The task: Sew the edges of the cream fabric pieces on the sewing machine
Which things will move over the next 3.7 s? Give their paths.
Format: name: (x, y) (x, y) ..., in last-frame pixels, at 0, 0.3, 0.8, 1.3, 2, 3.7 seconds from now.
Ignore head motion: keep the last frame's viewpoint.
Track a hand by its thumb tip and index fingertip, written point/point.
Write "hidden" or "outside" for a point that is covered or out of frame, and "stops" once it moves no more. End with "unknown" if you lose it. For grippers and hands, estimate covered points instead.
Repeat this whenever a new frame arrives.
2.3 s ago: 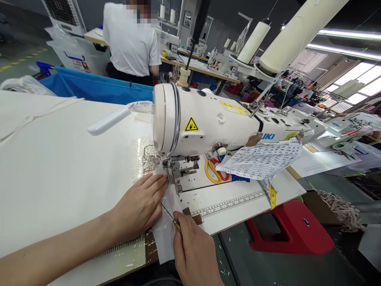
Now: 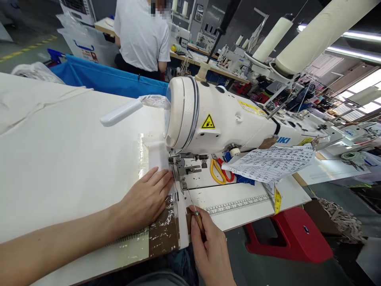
wooden-handled awl: (197, 216) (194, 210) (177, 209) (172, 194) (173, 202) (150, 203)
cream fabric piece: (160, 160) (158, 158) (155, 150) (154, 145) (147, 132) (139, 142)
left hand: (166, 195)/(175, 180) (167, 195)/(174, 179) (165, 187)/(173, 173) (164, 183)/(172, 170) (161, 158)/(166, 152) outside
right hand: (195, 217)/(186, 207) (194, 216)/(193, 198) (177, 209)/(169, 201) (172, 198)/(165, 191) (172, 211)/(164, 199) (121, 204)/(130, 183)

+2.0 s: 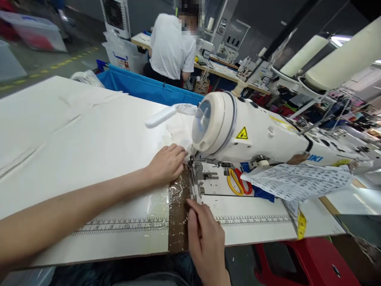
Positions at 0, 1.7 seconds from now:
wooden-handled awl: (193, 203) (175, 200)
cream fabric piece: (179, 135) (171, 143)
left hand: (183, 160)/(187, 154) (40, 184)/(63, 178)
right hand: (192, 211)/(185, 199) (154, 195)/(156, 179)

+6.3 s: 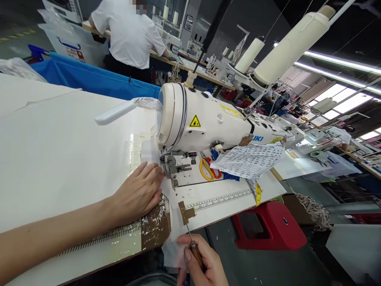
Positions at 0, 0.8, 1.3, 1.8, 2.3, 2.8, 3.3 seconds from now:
wooden-handled awl: (193, 244) (177, 243) (177, 246) (176, 225) (170, 210) (170, 230) (171, 182)
cream fabric piece: (173, 218) (159, 215) (162, 209) (162, 201) (159, 192) (157, 185) (157, 175)
left hand: (160, 187)/(165, 177) (158, 182)/(164, 169) (159, 182)/(165, 172) (158, 185)/(165, 174) (155, 176)/(164, 170) (158, 164)/(158, 168) (159, 164)/(158, 167)
right hand: (186, 244)/(174, 243) (170, 240)/(159, 243) (172, 242)/(159, 242) (170, 224)/(159, 224) (164, 209)/(154, 208) (169, 227)/(163, 212) (173, 189)/(169, 182)

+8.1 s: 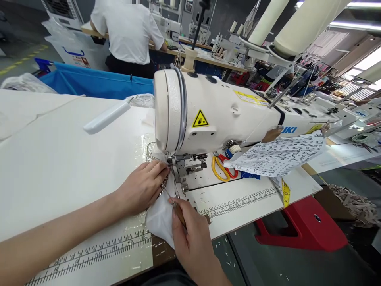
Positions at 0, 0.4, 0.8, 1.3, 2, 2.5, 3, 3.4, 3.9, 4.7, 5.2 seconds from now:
wooden-handled awl: (174, 204) (157, 233) (181, 193) (177, 186) (177, 187) (176, 185) (175, 185) (179, 205) (183, 245) (185, 233) (180, 221)
cream fabric piece: (161, 218) (153, 235) (163, 201) (162, 194) (162, 194) (162, 198) (161, 198) (162, 214) (168, 226) (174, 225) (176, 214)
left hand: (160, 181)/(170, 171) (165, 172)/(164, 177) (165, 166)/(164, 170) (169, 166)/(165, 170) (168, 166)/(165, 169) (165, 167)/(167, 166) (163, 166)/(162, 169) (163, 172)/(171, 176) (162, 188)/(174, 179) (166, 196)/(175, 179) (167, 201)/(176, 184)
right hand: (178, 215)/(167, 203) (159, 241)/(148, 222) (186, 201)/(181, 188) (180, 195)/(176, 185) (181, 195)/(176, 183) (178, 194)/(175, 182) (179, 194)/(176, 183) (183, 217)/(177, 205) (193, 254)/(179, 238) (191, 238)/(180, 226) (188, 229)/(176, 217)

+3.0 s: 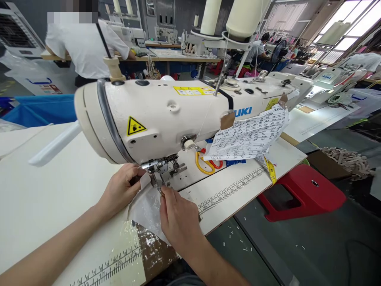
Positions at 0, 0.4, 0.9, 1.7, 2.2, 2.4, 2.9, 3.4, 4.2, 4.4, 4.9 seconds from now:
wooden-handled awl: (160, 191) (165, 211) (174, 250) (171, 239) (166, 227) (166, 221) (159, 206) (162, 215) (189, 217) stops
cream fabric piece: (147, 208) (148, 225) (156, 236) (161, 233) (161, 221) (159, 219) (151, 211) (153, 208) (140, 175) (137, 174) (135, 171)
left hand: (143, 176)/(143, 179) (143, 182)/(154, 184) (146, 198)/(159, 186) (150, 206)/(159, 186) (151, 210)/(160, 190) (150, 207)/(160, 189) (143, 191)/(153, 178) (153, 203)/(158, 187) (152, 206)/(160, 189) stops
right hand: (165, 199)/(160, 189) (170, 222)/(163, 212) (185, 257)/(168, 245) (178, 242)/(165, 232) (175, 233)/(162, 224) (174, 227)/(161, 220) (168, 214)/(157, 207) (169, 226)/(158, 218) (185, 222)/(178, 217) (186, 222)/(178, 216) (186, 222)/(183, 208)

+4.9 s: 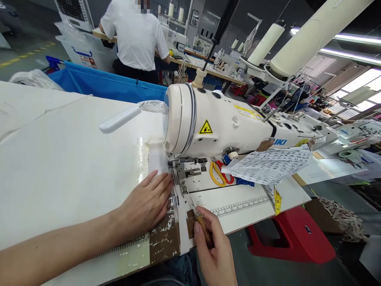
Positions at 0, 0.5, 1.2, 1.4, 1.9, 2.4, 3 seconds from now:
wooden-handled awl: (199, 218) (181, 216) (170, 201) (171, 186) (162, 209) (142, 209) (111, 209)
cream fabric piece: (158, 160) (158, 153) (157, 148) (157, 147) (157, 143) stops
left hand: (169, 198)/(175, 184) (167, 190)/(173, 177) (163, 186)/(171, 176) (164, 183)/(171, 173) (125, 202)/(134, 196) outside outside
right hand: (198, 222)/(194, 209) (179, 218)/(171, 205) (172, 202)/(165, 191) (171, 205)/(166, 187) (162, 224)/(155, 209) unknown

